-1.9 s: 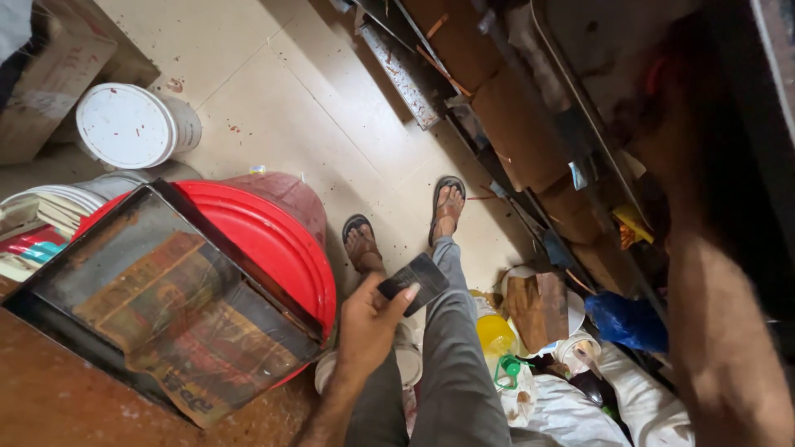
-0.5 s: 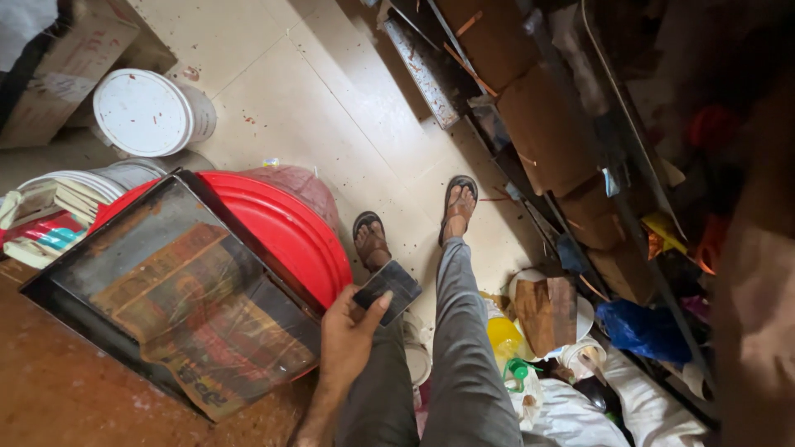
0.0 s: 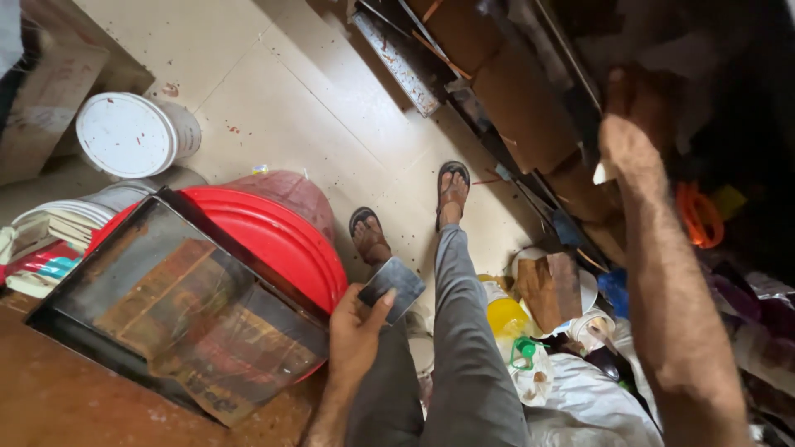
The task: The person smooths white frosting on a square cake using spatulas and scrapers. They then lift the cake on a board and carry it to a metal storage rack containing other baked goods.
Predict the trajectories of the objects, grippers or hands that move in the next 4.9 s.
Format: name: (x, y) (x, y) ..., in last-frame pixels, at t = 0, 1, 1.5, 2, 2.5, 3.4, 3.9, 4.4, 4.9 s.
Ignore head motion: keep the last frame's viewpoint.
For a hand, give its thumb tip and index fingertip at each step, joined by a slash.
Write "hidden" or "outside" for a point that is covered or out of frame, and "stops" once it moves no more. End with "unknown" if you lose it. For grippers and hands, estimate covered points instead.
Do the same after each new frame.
rectangular metal scraper: (393, 289) outside hidden hidden hidden hidden hidden hidden hidden
triangular plastic comb scraper: (604, 171) outside outside outside (664, 280) (667, 247) outside hidden hidden
left hand: (389, 295)/(383, 299) outside outside outside outside unknown
right hand: (620, 78)/(620, 76) outside outside (746, 365)/(726, 358) (692, 324)/(655, 309) (710, 291)/(663, 271) outside unknown

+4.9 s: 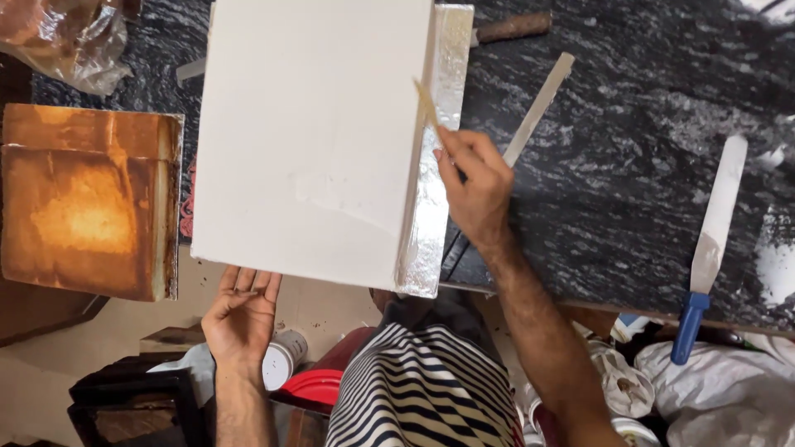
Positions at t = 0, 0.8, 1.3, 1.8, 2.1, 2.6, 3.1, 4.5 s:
white frosted cake on foil board: (320, 137) (322, 139) (320, 140) (314, 156) (309, 168) (321, 178) (328, 169) (315, 155)
triangular plastic comb scraper: (427, 107) (572, 215) (464, 28) (414, 194) (413, 281) (461, 260) (492, 140) (530, 164)
left hand: (243, 292)/(244, 250) (163, 239)/(187, 230) (184, 244)/(191, 226) (189, 260)/(199, 242) (193, 267)/(202, 249) (229, 307)/(241, 295) (295, 328)/(302, 285) (304, 315)/(299, 292)
right hand: (439, 150)/(443, 125) (567, 240)/(573, 229) (476, 70)/(481, 50) (432, 234)/(435, 213) (432, 316)/(435, 294) (486, 296)/(488, 280) (498, 177)/(503, 159) (546, 202)/(543, 193)

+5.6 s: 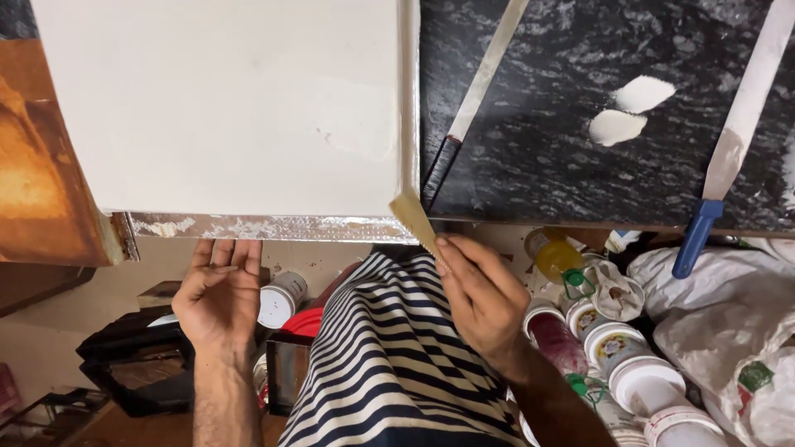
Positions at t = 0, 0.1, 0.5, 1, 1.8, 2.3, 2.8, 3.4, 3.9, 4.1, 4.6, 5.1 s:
white frosted cake on foil board: (236, 87) (237, 90) (251, 98) (280, 94) (263, 79) (269, 69) (271, 84) (254, 124) (268, 129) (271, 109) (269, 81) (249, 86)
triangular plastic comb scraper: (414, 220) (417, 226) (476, 149) outside (609, 130) outside (409, 5) (378, 251) (440, 229) (490, 168) (481, 25) (404, 203)
left hand: (222, 269)/(214, 235) (226, 269)/(217, 235) (305, 303)/(296, 261) (254, 289)/(254, 233) (290, 294)/(293, 229) (217, 270)/(206, 222) (210, 274)/(206, 221) (214, 277)/(213, 222) (276, 293)/(268, 239) (309, 307)/(312, 270) (300, 299)/(300, 238) (317, 293)/(318, 227)
right hand: (441, 261)/(444, 238) (444, 266)/(447, 243) (504, 193)/(507, 173) (491, 41)/(490, 18) (605, 175)/(610, 169) (525, 33)/(526, 7) (435, 70)/(436, 43) (406, 286)/(405, 267) (467, 264)/(471, 247) (510, 205)/(514, 188) (489, 85)/(497, 56) (426, 247)/(431, 224)

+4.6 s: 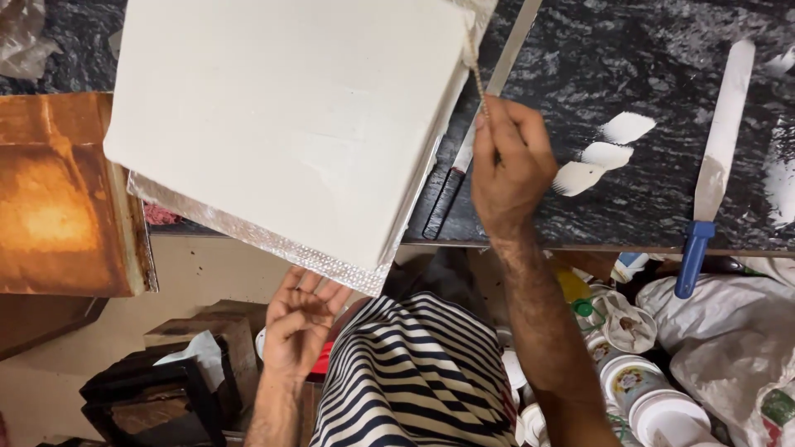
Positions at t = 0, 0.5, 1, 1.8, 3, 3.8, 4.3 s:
white frosted cake on foil board: (292, 118) (275, 122) (272, 102) (285, 95) (285, 98) (275, 91) (274, 103)
triangular plastic comb scraper: (476, 68) (411, 216) (559, 186) (479, 1) (497, 215) (439, 84) (554, 15)
left hand: (314, 317)/(315, 259) (331, 310)/(332, 247) (339, 303)/(342, 241) (239, 268)/(234, 229) (272, 312)/(271, 259) (283, 316)/(291, 252) (263, 315)/(272, 251)
right hand: (485, 116)/(491, 92) (434, 261)/(438, 238) (563, 236)/(565, 223) (498, 50)/(508, 26) (500, 240)/(512, 244) (447, 133)/(453, 115) (504, 119)/(504, 121)

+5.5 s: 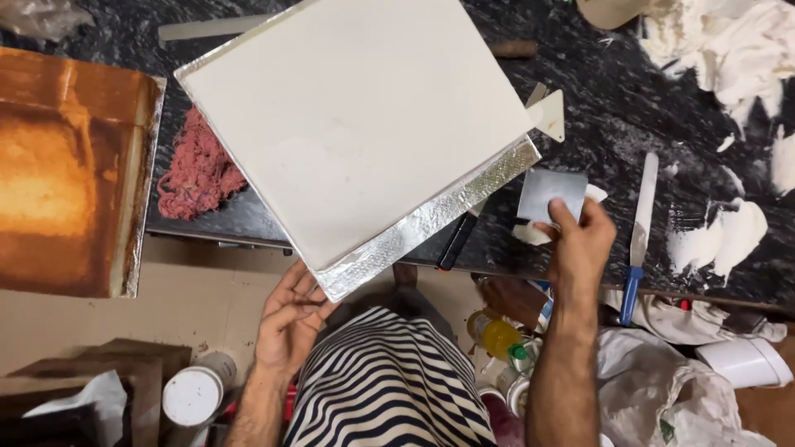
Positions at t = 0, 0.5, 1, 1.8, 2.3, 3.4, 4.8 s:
white frosted cake on foil board: (358, 127) (359, 123) (363, 136) (376, 114) (387, 134) (374, 146) (374, 152)
rectangular metal scraper: (553, 196) (518, 176) (425, 232) (511, 200) (566, 179) hidden (526, 179)
left hand: (309, 311)/(315, 254) (309, 311)/(313, 252) (310, 317)/(318, 252) (272, 280)/(262, 240) (386, 312)/(387, 261) (376, 314)/(381, 258) (346, 304)/(331, 257)
right hand: (556, 201)/(559, 194) (521, 177)/(526, 171) (431, 236)/(435, 228) (586, 265)/(590, 246) (573, 177)/(571, 171) (487, 197)/(485, 208) (523, 198)/(536, 161)

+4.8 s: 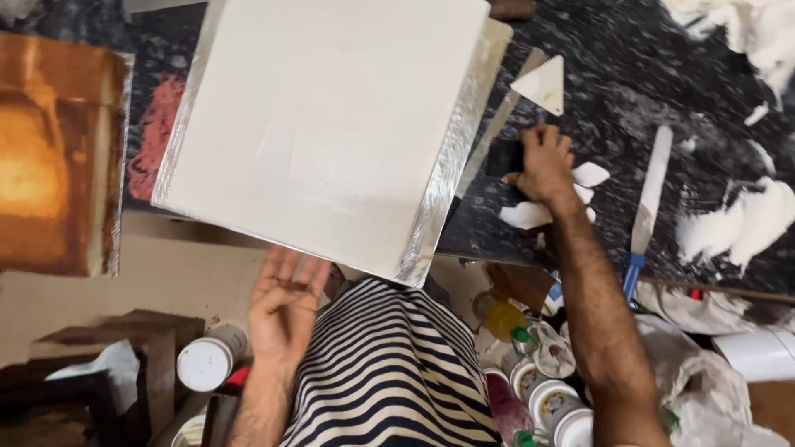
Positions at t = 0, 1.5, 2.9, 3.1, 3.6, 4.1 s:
white frosted cake on foil board: (325, 130) (306, 139) (324, 124) (313, 109) (315, 116) (304, 120)
rectangular metal scraper: (508, 158) (422, 220) (472, 240) (480, 217) (502, 152) (481, 139)
left hand: (294, 291)/(283, 241) (252, 312)/(260, 245) (159, 255)/(182, 224) (186, 261)/(216, 242) (247, 263)/(288, 238) (226, 261)/(279, 232)
right hand: (505, 179)/(519, 138) (427, 222)/(430, 212) (496, 240)/(495, 216) (473, 266)/(471, 242) (524, 150)/(538, 137) (491, 104)/(487, 117)

